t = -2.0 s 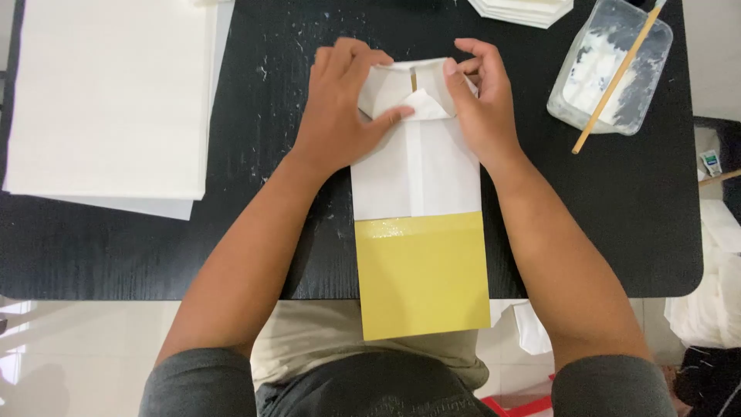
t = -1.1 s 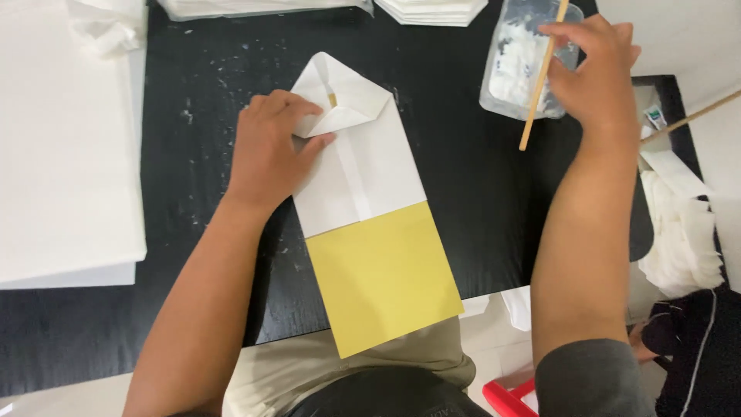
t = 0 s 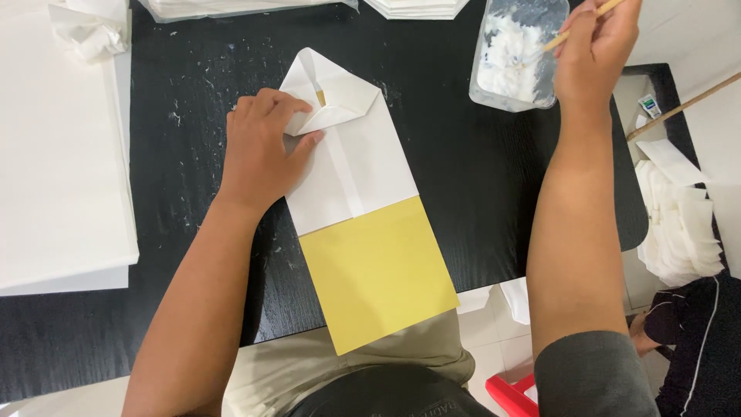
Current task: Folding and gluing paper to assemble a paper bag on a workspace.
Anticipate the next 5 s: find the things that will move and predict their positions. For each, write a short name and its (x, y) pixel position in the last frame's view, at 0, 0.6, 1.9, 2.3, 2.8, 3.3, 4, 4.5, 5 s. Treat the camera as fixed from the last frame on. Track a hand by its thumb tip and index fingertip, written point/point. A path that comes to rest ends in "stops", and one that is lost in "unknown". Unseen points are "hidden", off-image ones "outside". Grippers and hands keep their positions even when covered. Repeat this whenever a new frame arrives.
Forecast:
long wooden glue brush: (591, 17) (594, 16) (570, 19) (563, 17) (569, 18) (572, 15) (576, 14) (581, 13) (594, 17)
right hand: (594, 5)/(589, 10) (594, 5)/(589, 1) (579, 10)/(570, 4) outside/(560, 0) outside/(572, 1) outside/(570, 6) outside/(570, 16) (598, 2)/outside (589, 12)/(580, 20)

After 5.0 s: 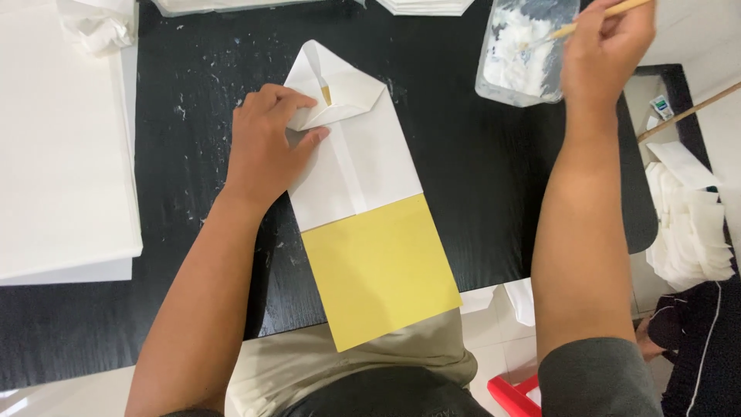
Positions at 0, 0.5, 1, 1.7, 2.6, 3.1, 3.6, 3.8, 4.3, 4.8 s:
long wooden glue brush: (606, 13) (607, 3) (621, 5) outside outside outside outside outside outside outside
right hand: (600, 8)/(591, 16) outside outside outside outside outside/(577, 6) outside outside/(579, 5) outside/(585, 1) outside/(597, 4)

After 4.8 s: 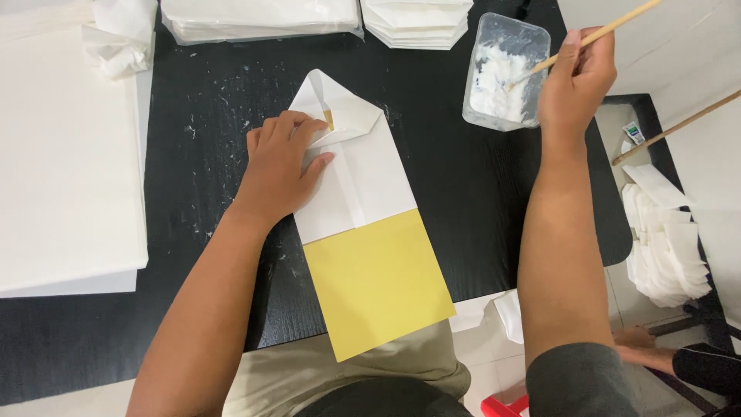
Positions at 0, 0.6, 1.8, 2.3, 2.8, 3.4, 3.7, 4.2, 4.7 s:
white paper bag with yellow card insert: (357, 211) (357, 211) (357, 211) (357, 211) (358, 212) (372, 226) stops
long wooden glue brush: (591, 38) (598, 38) (574, 47) (576, 45) (563, 47) (487, 74) (498, 71) (479, 80) (462, 86)
left hand: (326, 156)/(325, 130) (327, 156)/(325, 129) (327, 155)/(325, 130) (327, 156)/(325, 128) (327, 159)/(326, 131) (347, 170)/(349, 141) (367, 180)/(371, 142) (375, 192)/(376, 170) (383, 198)/(378, 164)
right hand: (578, 34)/(568, 44) (588, 33)/(577, 42) (563, 44)/(550, 40) (566, 38)/(553, 38) (545, 45)/(530, 32) (457, 80)/(456, 67) (457, 79)/(456, 65) (434, 83)/(434, 76) (428, 89)/(427, 86)

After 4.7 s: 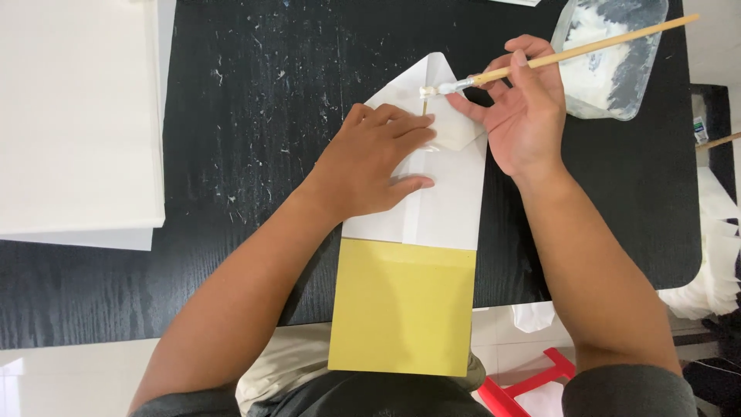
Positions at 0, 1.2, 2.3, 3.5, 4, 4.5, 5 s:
long wooden glue brush: (559, 57) (548, 71) (543, 88) (558, 99) (564, 95) (561, 98) (587, 77)
left hand: (429, 182)/(428, 140) (479, 215)/(470, 153) (477, 216)/(473, 159) (468, 199)/(483, 175) (470, 200)/(481, 183) (470, 206)/(484, 189) (475, 203)/(486, 195)
right hand: (513, 55)/(510, 51) (478, 91)/(480, 71) (458, 115)/(462, 94) (456, 137)/(455, 117) (467, 136)/(463, 116) (465, 117)/(469, 103) (501, 94)/(500, 81)

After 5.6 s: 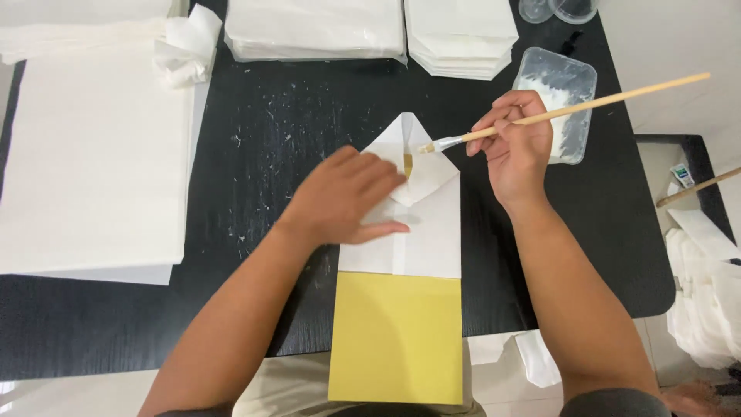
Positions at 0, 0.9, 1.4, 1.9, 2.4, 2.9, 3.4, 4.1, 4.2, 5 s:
long wooden glue brush: (564, 111) (533, 124) (546, 112) (534, 120) (527, 124) (527, 124) (524, 126) (528, 108) (513, 117) (485, 132)
left hand: (412, 234)/(402, 182) (394, 212)/(406, 186) stops
right hand: (497, 121)/(500, 106) (447, 169)/(442, 151) (469, 153)/(459, 137) (464, 160)/(453, 145) (463, 165)/(449, 152) (462, 170)/(446, 157) (465, 170)/(447, 158) (458, 160)/(447, 150) (456, 158)/(445, 148) (441, 154)/(438, 147)

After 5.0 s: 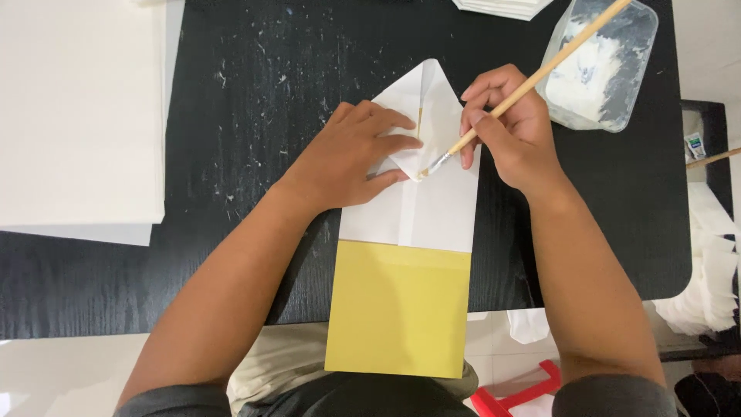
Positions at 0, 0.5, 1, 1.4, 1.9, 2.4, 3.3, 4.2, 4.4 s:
long wooden glue brush: (529, 85) (541, 87) (586, 91) (596, 103) (606, 101) (611, 96) (576, 108) (587, 72) (573, 72)
left hand: (405, 176)/(417, 149) (403, 177)/(416, 147) (404, 173)/(415, 147) (407, 171)/(418, 142) (410, 174)/(418, 144) (408, 173)/(417, 145) (409, 176)/(418, 116) (403, 174)/(421, 145) (404, 175)/(422, 145)
right hand: (470, 110)/(468, 101) (475, 115)/(470, 110) (468, 142)/(462, 113) (486, 138)/(475, 117) (494, 136)/(480, 123) (494, 134)/(480, 121) (456, 140)/(446, 127) (500, 103)/(491, 95) (485, 110)/(474, 104)

